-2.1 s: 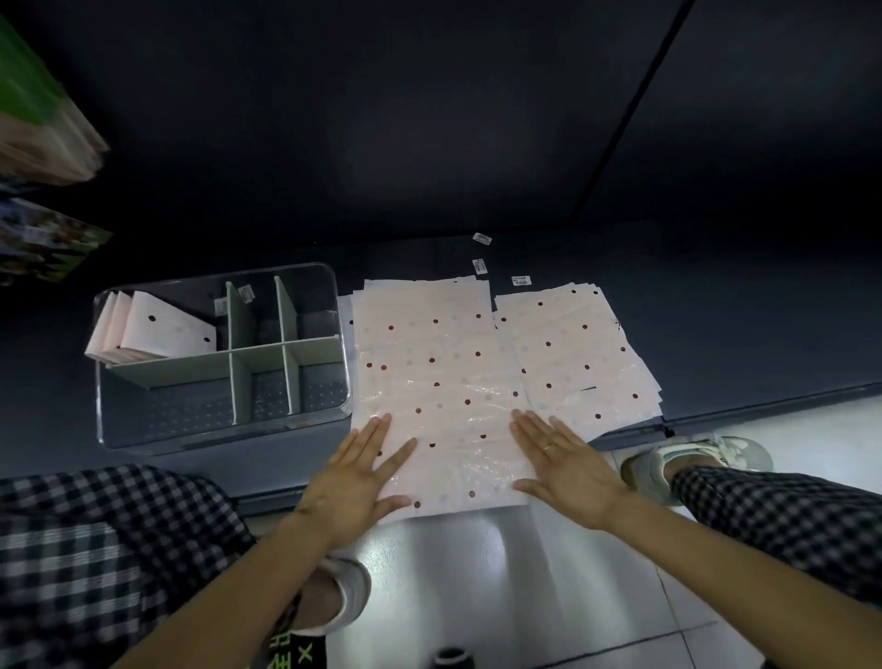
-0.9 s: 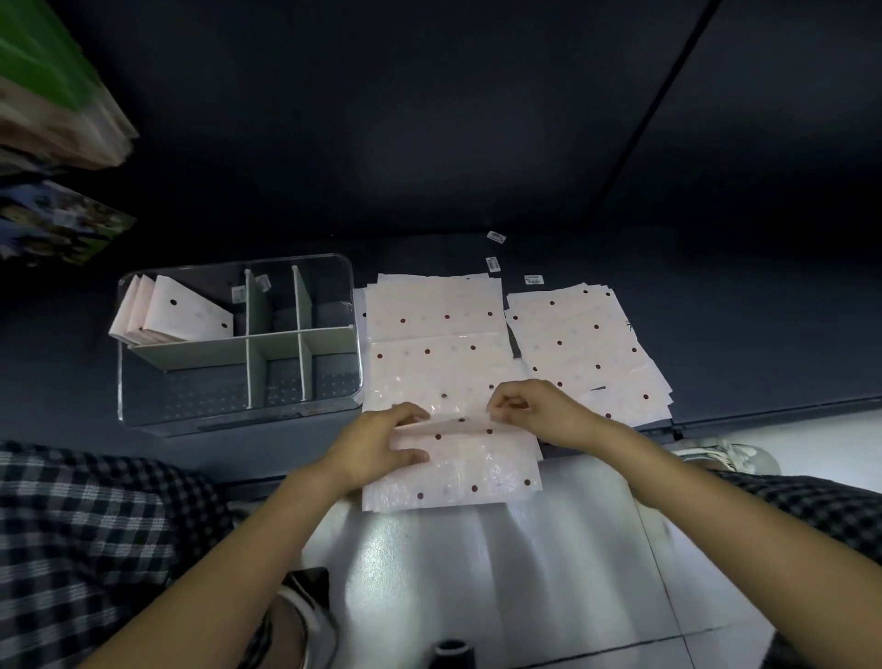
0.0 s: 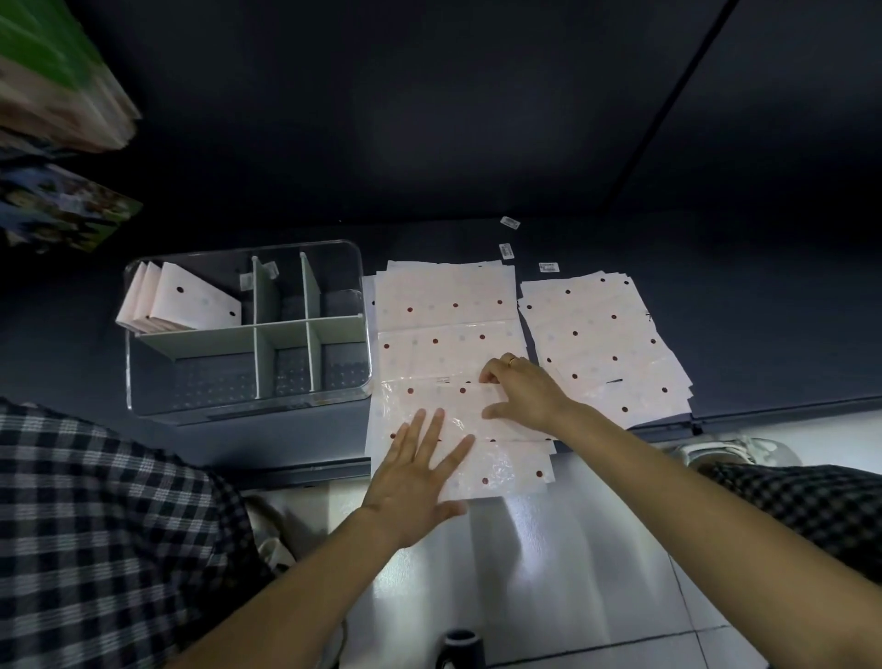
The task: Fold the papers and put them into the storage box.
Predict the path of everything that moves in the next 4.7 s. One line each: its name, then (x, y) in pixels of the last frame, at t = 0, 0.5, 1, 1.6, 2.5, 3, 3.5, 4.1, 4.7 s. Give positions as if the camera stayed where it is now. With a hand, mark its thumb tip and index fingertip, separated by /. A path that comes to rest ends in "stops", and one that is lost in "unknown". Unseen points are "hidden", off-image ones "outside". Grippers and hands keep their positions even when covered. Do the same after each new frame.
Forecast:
pink polka-dot paper bag: (466, 412) (482, 381) (458, 367) (458, 407) (434, 391) (359, 322) (231, 269) (181, 283) hidden
left hand: (468, 499)/(469, 430) (444, 391)/(391, 342) (428, 373)/(436, 380) (405, 362)/(417, 361) (426, 352)/(434, 360) (330, 315)/(327, 313) (177, 321)/(182, 300) (155, 317)/(133, 274) (221, 294)/(218, 253)
right hand: (481, 411)/(483, 377) (481, 381)/(484, 373) (478, 354)/(470, 367) (489, 359)/(471, 359) (446, 372)/(443, 387) (413, 295)/(402, 301) (261, 262)/(262, 268) (156, 278)/(181, 302) (258, 290)/(253, 285)

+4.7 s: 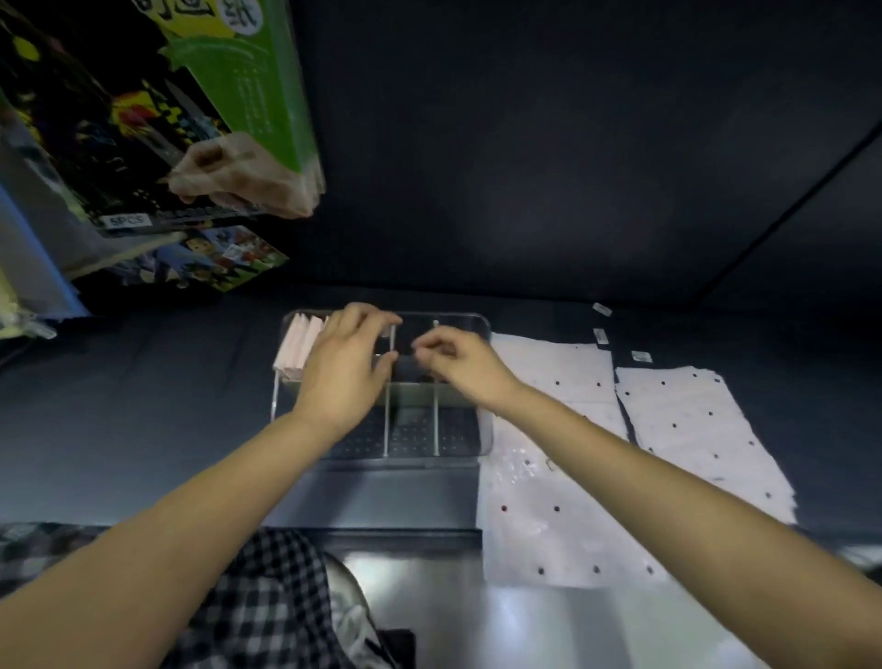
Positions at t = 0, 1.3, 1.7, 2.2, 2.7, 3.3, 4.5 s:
pink polka-dot paper bag: (558, 462) (590, 443) (560, 433) (565, 438) (565, 443) (556, 433) (562, 484)
left hand: (390, 356)/(394, 319) (568, 433)/(560, 407) (557, 513)/(555, 453) (560, 536)/(550, 473) (539, 520)/(511, 453) (544, 520)/(541, 472) (575, 568)/(558, 500)
right hand: (415, 354)/(408, 349) (643, 419)/(642, 422) (610, 394)/(606, 392) (550, 511)/(545, 469) (629, 537)/(634, 476) (610, 521)/(584, 474) (590, 459)/(583, 466)

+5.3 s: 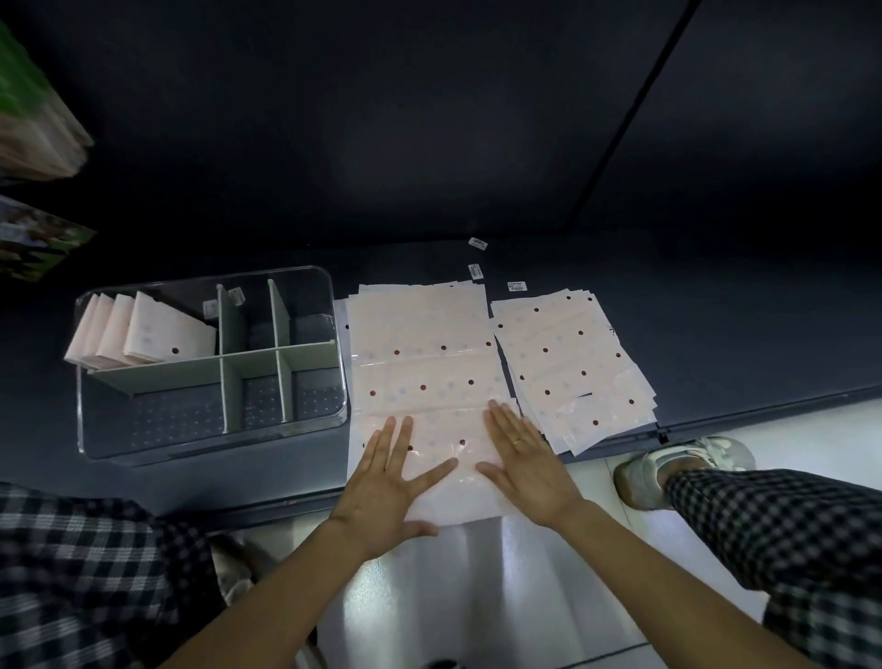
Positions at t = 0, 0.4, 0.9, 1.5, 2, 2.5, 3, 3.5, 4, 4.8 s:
pink polka-dot paper bag: (441, 435) (445, 430) (441, 417) (399, 415) (344, 355) (191, 285) (169, 316) (154, 308) (176, 327) (176, 327)
pink polka-dot paper bag: hidden hidden (430, 399) (430, 399) (430, 399) (430, 399) (430, 399) (430, 399) (430, 399) (440, 421)
left hand: (441, 522)/(455, 453) (453, 470)/(442, 419) (423, 365)/(445, 375) (369, 373)/(369, 347) (330, 372)/(334, 352) (149, 343)/(149, 325) (135, 341)/(137, 330) (114, 339)/(126, 343) (268, 367)/(274, 351) (398, 523)/(419, 458)
right hand: (476, 460)/(489, 404) (510, 422)/(498, 412) (458, 357)/(445, 363) (418, 367)/(440, 315) (379, 326)/(379, 334) (217, 290)/(220, 296) (186, 319)/(195, 310) (124, 311)/(178, 344) (375, 397)/(377, 376) (501, 449)/(495, 450)

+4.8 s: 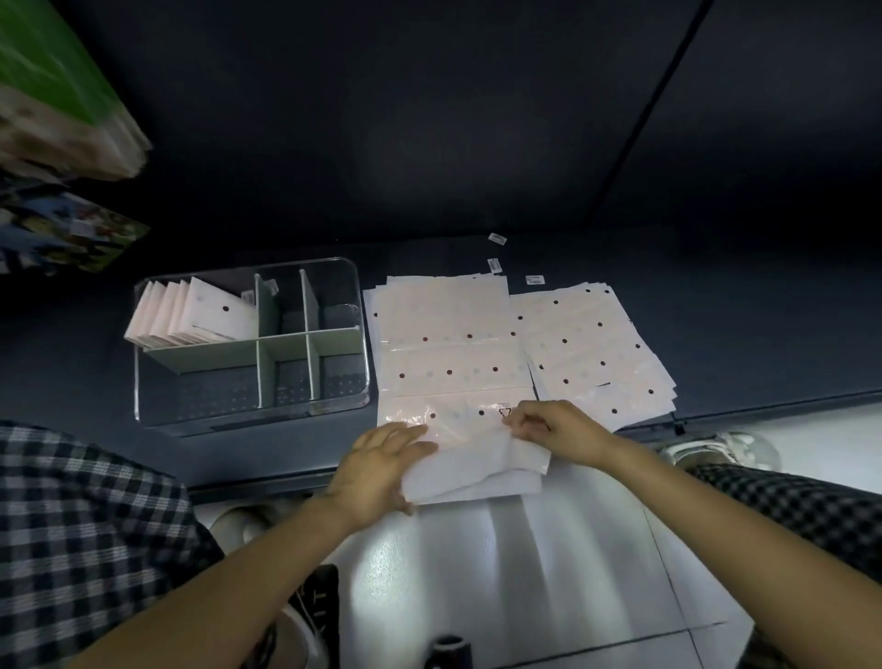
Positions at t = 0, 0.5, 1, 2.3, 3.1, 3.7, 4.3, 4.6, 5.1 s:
pink polka-dot paper bag: (458, 407) (459, 379) (456, 385) (452, 385) (448, 377) (456, 385) (468, 323) (432, 336) (414, 353)
left hand: (416, 499)/(436, 439) (421, 398)/(412, 348) (439, 454)/(442, 406) (427, 432)/(425, 393) (447, 448)/(441, 386) (452, 443)/(451, 387) (447, 343)/(432, 372) (418, 311)/(435, 327) (394, 339)/(377, 323)
right hand: (515, 433)/(509, 434) (496, 357)/(496, 365) (510, 334)/(523, 311) (509, 405)/(487, 393) (484, 356)/(480, 338) (482, 408)/(495, 361) (490, 314)/(489, 272) (436, 332)/(453, 275) (426, 336)/(419, 333)

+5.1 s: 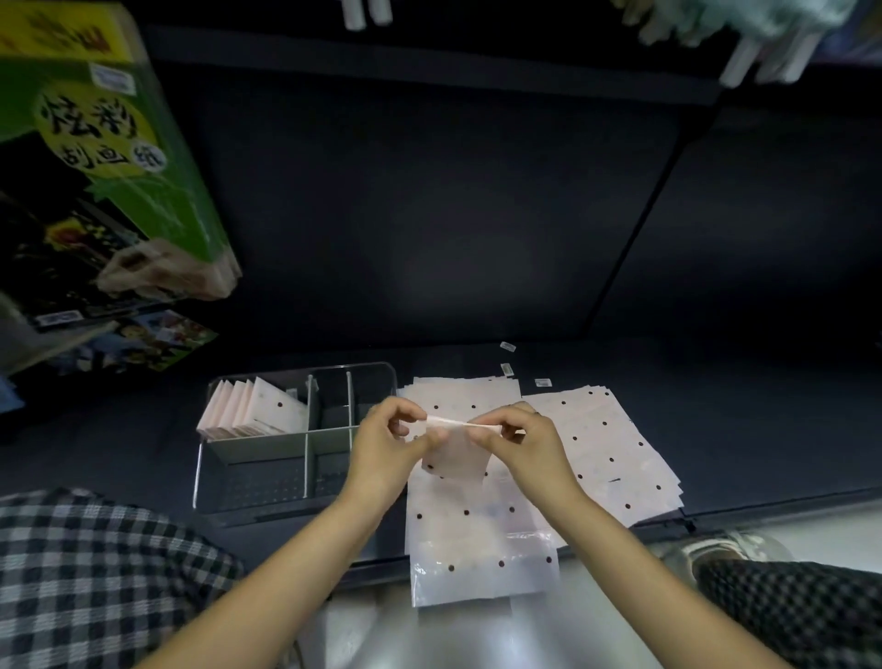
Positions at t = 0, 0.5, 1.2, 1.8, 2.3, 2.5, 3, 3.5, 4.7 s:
pink polka-dot paper bag: (456, 444) (404, 429) (293, 386) (266, 395) (283, 408) stops
pink polka-dot paper bag: (480, 503) (480, 503) (480, 503) (480, 503) (480, 503) (480, 503) (492, 484) (492, 482) (478, 451)
left hand: (444, 432)/(431, 418) (382, 421)/(384, 411) (264, 411)/(262, 398) (248, 407)/(247, 399) (444, 532)/(447, 497) (437, 624)/(450, 522) (419, 584)/(452, 533) (439, 553)/(456, 550) (468, 544)/(456, 512)
right hand: (470, 430)/(467, 427) (421, 397)/(418, 398) (298, 371)/(306, 372) (256, 390)/(268, 418) (500, 508)/(501, 473) (537, 589)/(524, 517) (557, 559)/(525, 522) (547, 561)/(529, 529) (474, 507)/(471, 472)

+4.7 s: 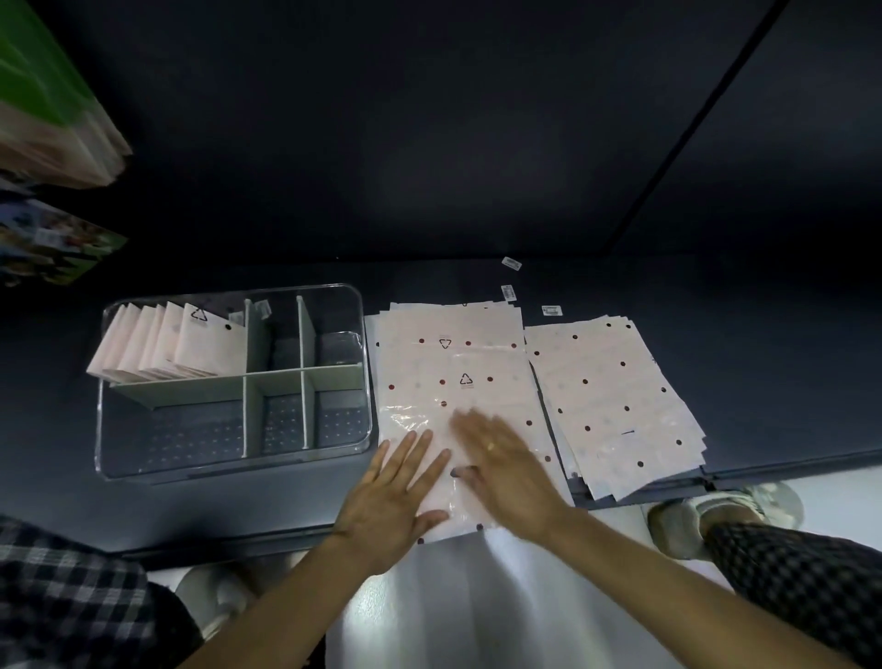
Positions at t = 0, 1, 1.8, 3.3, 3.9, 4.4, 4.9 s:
pink polka-dot paper bag: (462, 421) (457, 412) (472, 444) (485, 433) (475, 473) (411, 406) (290, 341)
left hand: (446, 509)/(437, 465) (438, 475)/(438, 432) (460, 502)/(469, 438) (458, 452)/(449, 481) (435, 423)/(440, 430) (387, 397)/(395, 407) (246, 358)/(240, 362)
right hand: (456, 466)/(455, 422) (532, 442)/(496, 421) (515, 422)/(511, 430) (517, 408)/(499, 397) (483, 431)/(478, 421) (425, 407)/(421, 415) (293, 322)/(300, 328)

